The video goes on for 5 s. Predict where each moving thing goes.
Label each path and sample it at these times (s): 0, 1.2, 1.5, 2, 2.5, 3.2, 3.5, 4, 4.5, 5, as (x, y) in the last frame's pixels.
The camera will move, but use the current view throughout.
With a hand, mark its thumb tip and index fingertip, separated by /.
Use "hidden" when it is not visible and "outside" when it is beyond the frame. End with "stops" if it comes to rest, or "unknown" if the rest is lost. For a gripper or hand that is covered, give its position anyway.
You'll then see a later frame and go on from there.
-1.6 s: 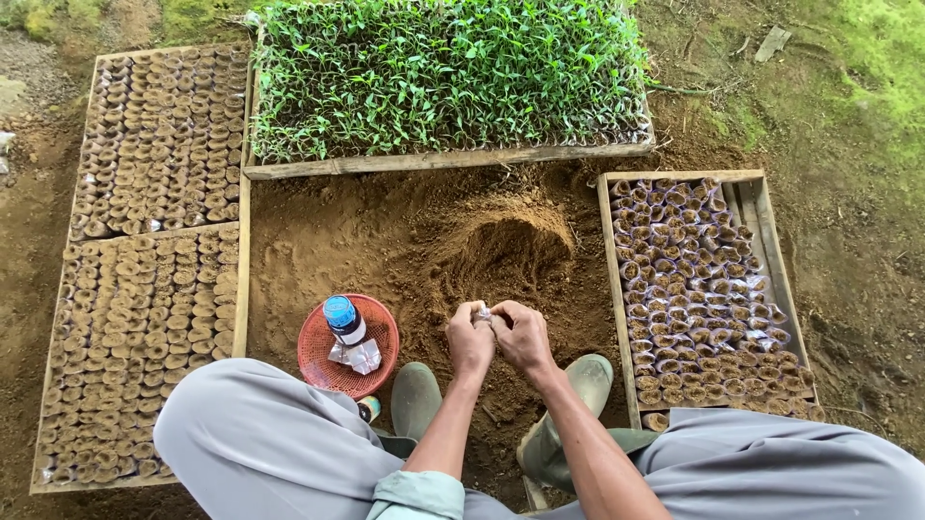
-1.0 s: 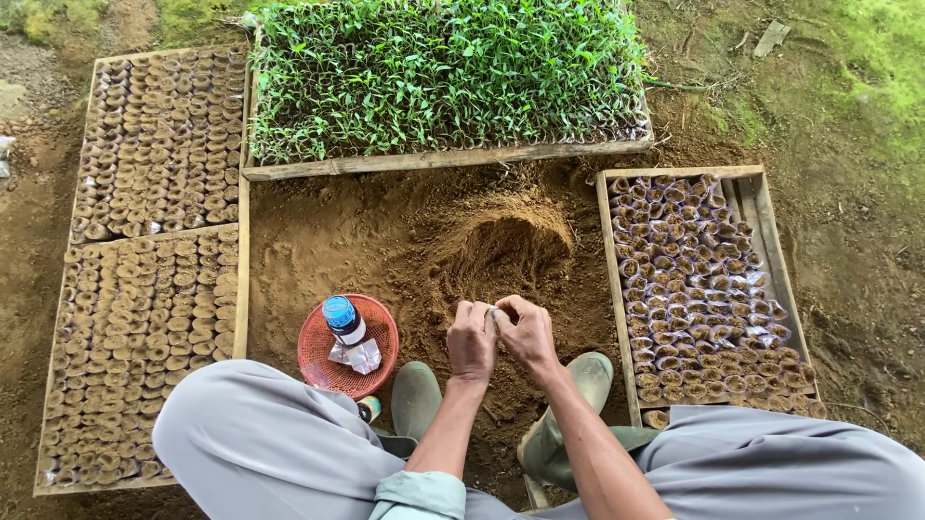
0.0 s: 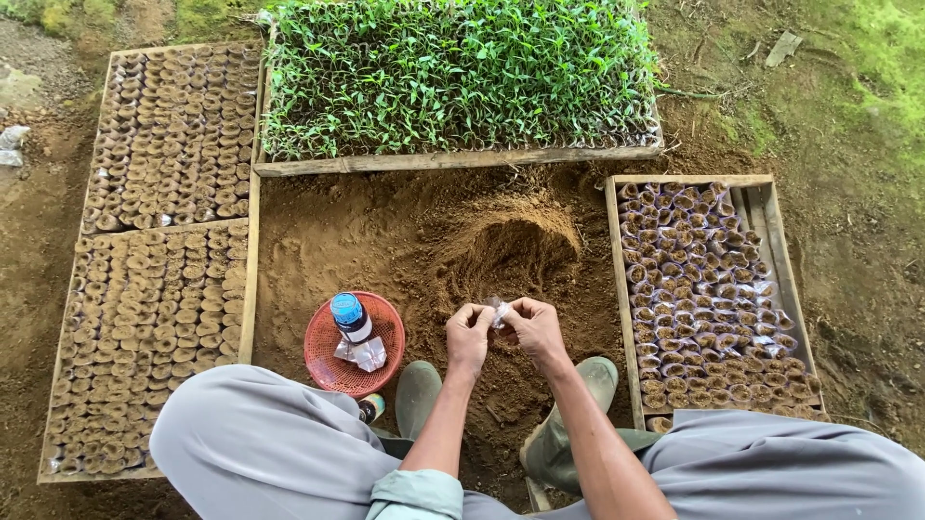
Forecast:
small clear plastic seedling bag: (497, 312) (459, 306) (449, 304) (450, 305) (446, 299) (448, 287) (458, 284) (462, 279) stops
left hand: (492, 307)/(493, 311) (448, 313)/(445, 318) (460, 309)/(447, 306) (454, 311)/(452, 311) (435, 298)/(444, 308) (442, 287)/(447, 292) (456, 289)/(460, 291) (461, 287)/(466, 289) (466, 288)/(470, 289) (470, 289)/(470, 282)
right hand: (498, 310)/(502, 313) (470, 310)/(467, 307) (463, 301)/(461, 301) (463, 308)/(462, 308) (481, 292)/(484, 291) (476, 296)/(476, 291) (469, 274)/(466, 270) (477, 279)/(465, 268) (479, 284)/(480, 282) (475, 289)/(469, 284)

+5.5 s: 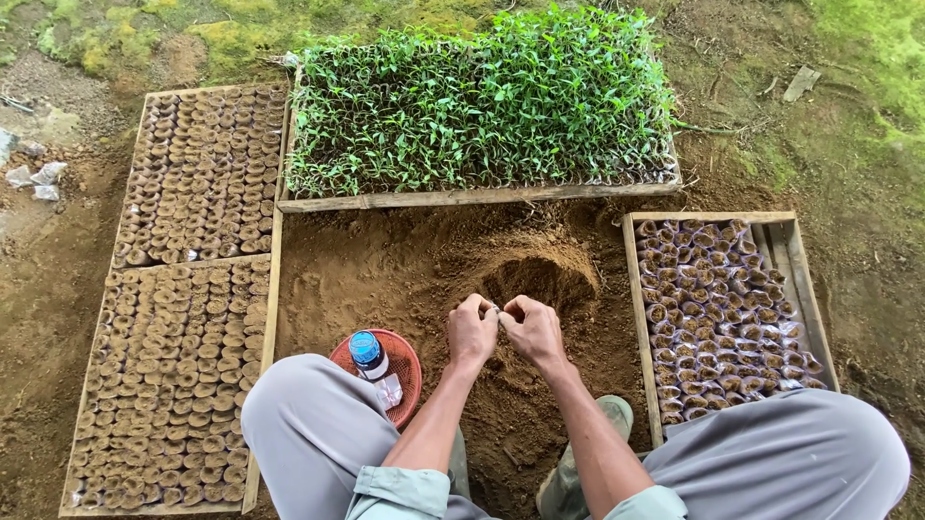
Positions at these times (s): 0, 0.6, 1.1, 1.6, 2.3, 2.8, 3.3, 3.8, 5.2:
small clear plastic seedling bag: (494, 311) (496, 317) (490, 319) (471, 321) (477, 313) stops
left hand: (493, 317)/(499, 315) (489, 319)/(491, 322) (480, 318)/(482, 323) (464, 318)/(463, 328) (470, 309)/(472, 319) (475, 309)/(474, 318) (474, 307)/(474, 316) (470, 310)/(473, 320) (469, 314)/(473, 307)
right hand: (505, 319)/(503, 318) (499, 318)/(497, 318) (504, 302)/(502, 305) (482, 325)/(486, 303) (496, 304)/(489, 300) (492, 312)/(485, 302) (497, 308)/(490, 299) (492, 328)/(489, 327) (491, 319)/(494, 308)

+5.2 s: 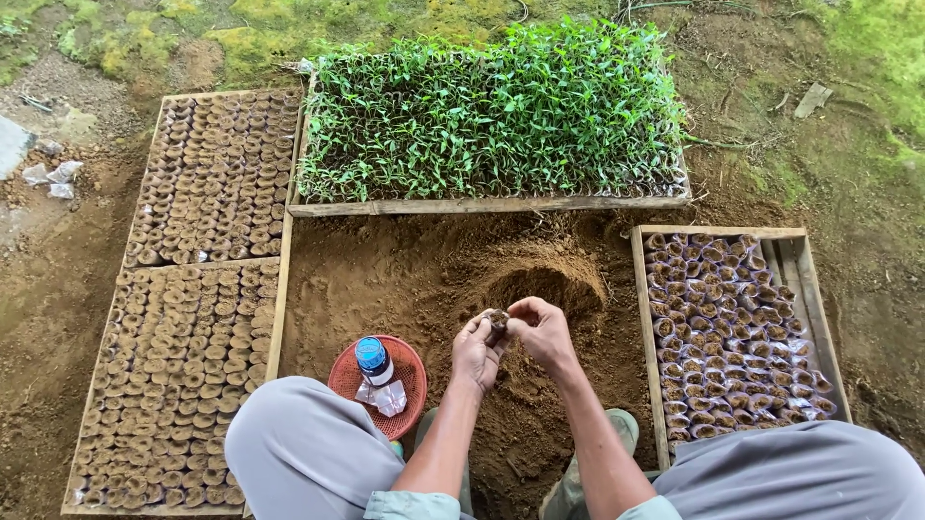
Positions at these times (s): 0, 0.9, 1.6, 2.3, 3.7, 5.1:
small clear plastic seedling bag: (496, 324) (482, 332) (483, 333) (491, 328) (497, 329) (479, 333)
left hand: (484, 319)/(488, 312) (467, 324)/(475, 317) (466, 323)/(475, 316) (476, 318)/(483, 313) (482, 319)/(490, 315) (460, 327)/(476, 324)
right hand: (507, 324)/(510, 313) (502, 341)/(521, 320) (525, 338)/(520, 337) (514, 320)/(506, 315) (508, 348)/(503, 342) (518, 351)/(533, 332)

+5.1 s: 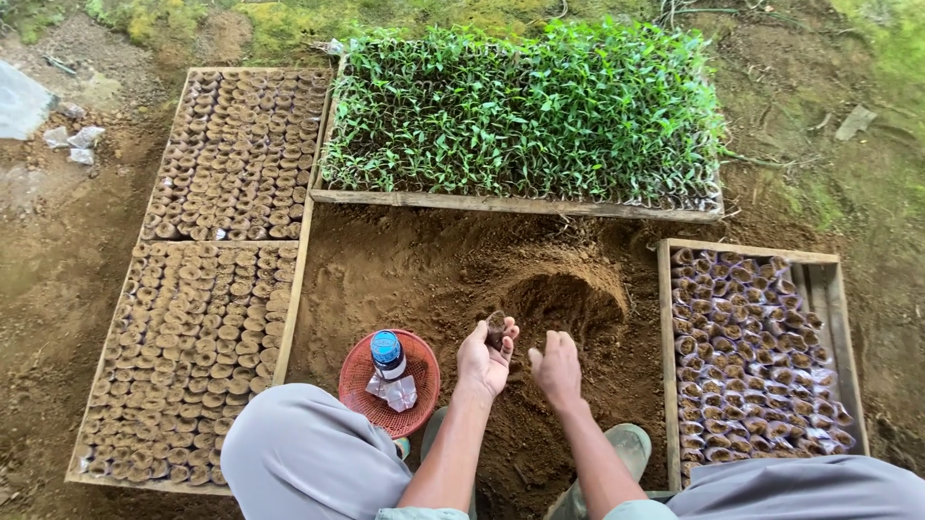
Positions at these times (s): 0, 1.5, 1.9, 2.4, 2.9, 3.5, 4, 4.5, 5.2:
small clear plastic seedling bag: (496, 329) (512, 327) (514, 329) (515, 327) (518, 330) (523, 331) (513, 326) (517, 331) (522, 332)
left hand: (477, 322)/(493, 321) (497, 314)/(511, 315) (500, 316)/(513, 316) (501, 315)/(514, 316) (504, 315)/(522, 316) (507, 316)/(525, 317) (498, 319)/(512, 309) (500, 317)/(517, 307) (506, 320)/(521, 312)
right hand: (531, 351)/(547, 333) (529, 325)/(522, 314) (534, 331)/(518, 323) (526, 328)/(513, 322) (521, 327)/(524, 311) (537, 308)/(534, 313) (524, 382)/(535, 376) (537, 322)/(531, 315) (536, 325)/(535, 320)

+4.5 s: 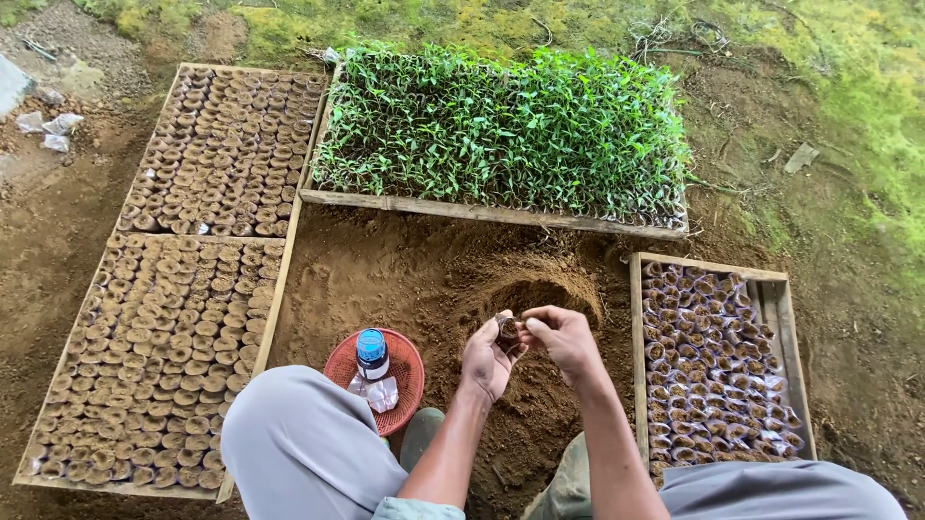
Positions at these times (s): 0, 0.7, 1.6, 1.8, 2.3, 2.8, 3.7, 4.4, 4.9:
small clear plastic seedling bag: (507, 332) (512, 333) (558, 356) (571, 363) (592, 372) (602, 368) (599, 365) (601, 368) (656, 361)
left hand: (490, 318)/(506, 310) (496, 321)/(511, 314) (541, 337)/(555, 335) (551, 342)/(567, 337) (581, 360)/(588, 345) (591, 355)/(605, 344) (590, 344)/(608, 341) (593, 346)/(612, 342) (648, 348)/(664, 339)
right hand: (528, 323)/(522, 316) (526, 326)/(525, 321) (568, 353)/(570, 354) (581, 362)/(581, 364) (607, 369)/(605, 375) (612, 359)/(610, 374) (609, 363)/(608, 367) (614, 367)/(612, 368) (668, 363)/(666, 357)

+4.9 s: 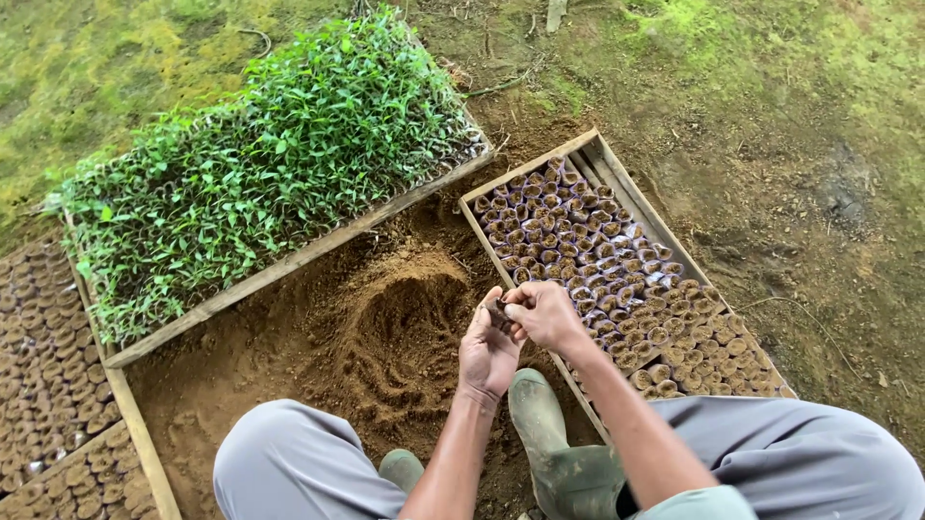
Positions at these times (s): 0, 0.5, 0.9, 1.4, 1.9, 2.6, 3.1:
small clear plastic seedling bag: (499, 313) (533, 239) (544, 248) (616, 218) (625, 198) (621, 196) (617, 191)
left hand: (485, 308)/(496, 289) (514, 244)/(525, 218) (525, 246)/(536, 232) (585, 235)/(586, 229) (609, 223)/(610, 220) (606, 220)/(603, 213) (607, 214)/(609, 197)
right hand: (508, 309)/(506, 303) (539, 233)/(541, 240) (549, 239)/(544, 244) (624, 217)/(620, 216) (629, 197)/(627, 195) (623, 196)/(622, 195) (623, 193)/(617, 184)

